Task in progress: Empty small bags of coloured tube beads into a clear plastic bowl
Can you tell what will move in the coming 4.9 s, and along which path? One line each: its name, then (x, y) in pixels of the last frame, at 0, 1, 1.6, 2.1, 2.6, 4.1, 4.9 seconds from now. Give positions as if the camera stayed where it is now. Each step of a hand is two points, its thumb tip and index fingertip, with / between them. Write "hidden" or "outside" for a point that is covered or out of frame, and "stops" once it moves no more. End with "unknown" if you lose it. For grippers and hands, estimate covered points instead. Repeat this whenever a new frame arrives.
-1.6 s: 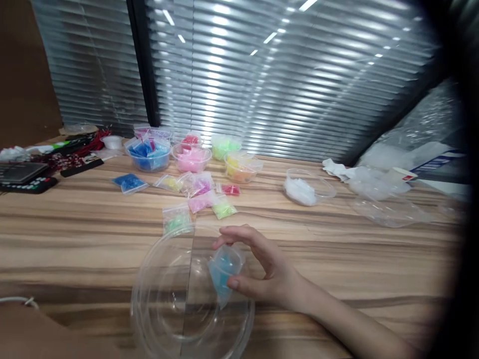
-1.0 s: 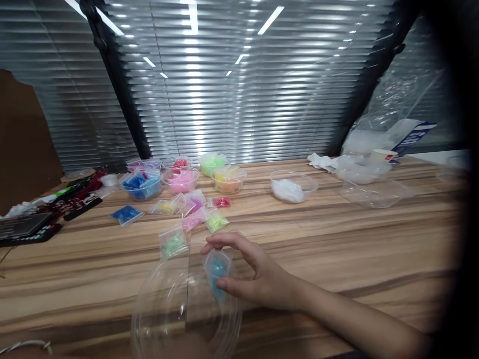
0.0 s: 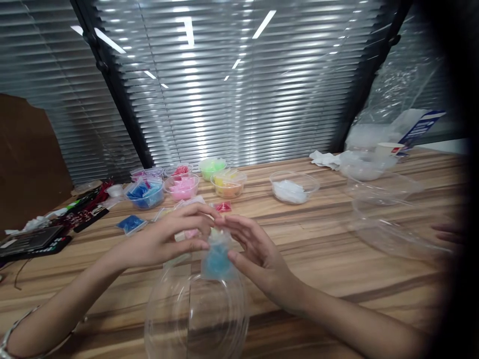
small bag of light blue beads: (217, 258) (163, 229) (167, 229) (168, 230) (166, 228) (158, 220) (165, 222)
empty clear plastic bowl: (197, 314) (270, 159) hidden hidden hidden hidden hidden
clear plastic bowl with gold beads: (397, 231) (397, 231) (397, 231) (397, 231) (284, 224) (205, 288) (205, 288)
left hand: (206, 244)/(209, 243) (160, 216)/(160, 213) (163, 216)/(164, 212) (164, 217)/(165, 213) (162, 215)/(163, 212) (149, 207)/(150, 202) (165, 218)/(162, 201)
right hand: (231, 255)/(227, 219) (282, 197)/(270, 191) unknown

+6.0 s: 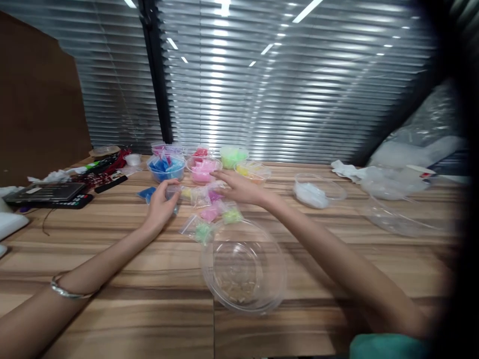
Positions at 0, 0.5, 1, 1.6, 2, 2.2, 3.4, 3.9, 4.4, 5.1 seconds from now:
small clear zip bag: hidden hidden hidden hidden hidden hidden (196, 204) (207, 199) (199, 220) (220, 237)
left hand: (185, 189)/(182, 182) (184, 190)/(181, 183) (183, 188)/(179, 182) (183, 188)/(179, 182) (184, 188)/(180, 180) (182, 187)/(178, 179) (184, 187)/(210, 218) (199, 214)/(209, 193) (201, 239)/(198, 196) (222, 244)/(221, 220)

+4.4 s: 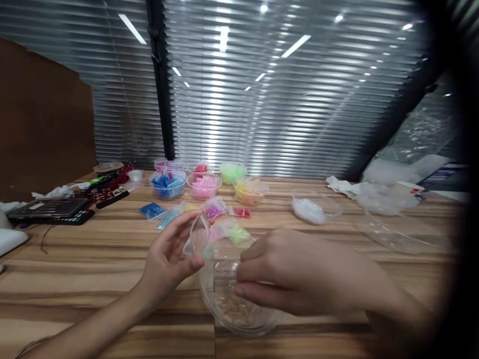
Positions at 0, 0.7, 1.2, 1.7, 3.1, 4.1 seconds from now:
small clear zip bag: (199, 236) (219, 254) (216, 256) (217, 288) stops
left hand: (201, 256)/(198, 212) (221, 261)/(220, 236) (210, 272)/(222, 228) (216, 304)/(226, 263) (216, 304)/(227, 252) (210, 301)/(225, 250)
right hand: (246, 296)/(262, 303) (212, 332)/(203, 328) (216, 340)/(212, 342) (243, 271)/(229, 293) unknown

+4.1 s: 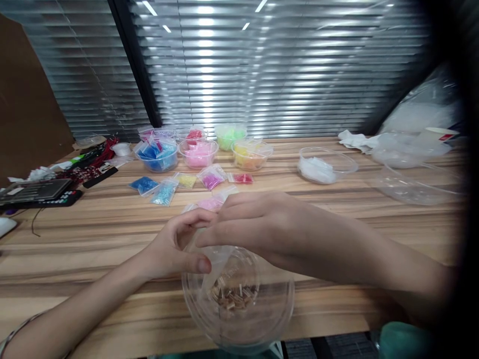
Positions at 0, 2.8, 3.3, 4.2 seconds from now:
small clear zip bag: (214, 261) (214, 250) (217, 256) (216, 260)
left hand: (204, 277)/(220, 221) (209, 273)/(222, 219) (216, 280)/(228, 229) (216, 278)/(229, 225)

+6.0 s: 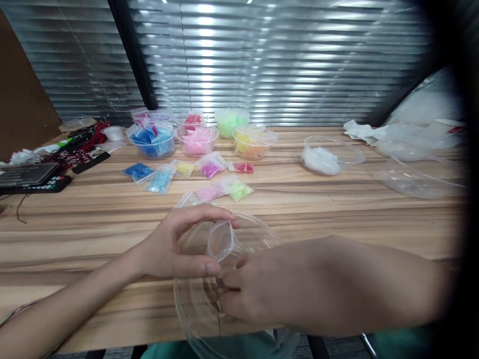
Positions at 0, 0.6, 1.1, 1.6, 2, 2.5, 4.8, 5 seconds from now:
small clear zip bag: (222, 242) (222, 239) (221, 240) (216, 238) (215, 240) (217, 248) (212, 253) (211, 252)
left hand: (220, 277)/(236, 218) (221, 268)/(235, 215) (218, 270)/(234, 216) (213, 267)/(231, 215) (212, 275)/(227, 218) (214, 281)/(230, 217) (211, 277)/(229, 219) (209, 276)/(229, 221)

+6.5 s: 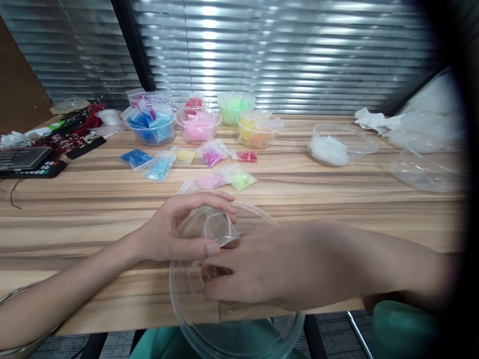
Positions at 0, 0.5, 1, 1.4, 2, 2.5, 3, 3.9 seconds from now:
small clear zip bag: (221, 230) (222, 233) (223, 231) (222, 230) (221, 228) (211, 219) (213, 231) (209, 234)
left hand: (220, 255)/(235, 214) (220, 251)/(237, 216) (221, 251)/(238, 213) (221, 251)/(239, 215) (222, 248)/(238, 212) (203, 236)/(220, 196) (204, 248)/(220, 184) (204, 255)/(219, 196)
right hand: (237, 302)/(236, 303) (230, 302)/(222, 326) (229, 307)/(227, 326) (232, 299)/(230, 319) (233, 294)/(234, 315) (237, 262)/(230, 271) (242, 213)/(208, 224) (230, 225)/(201, 245)

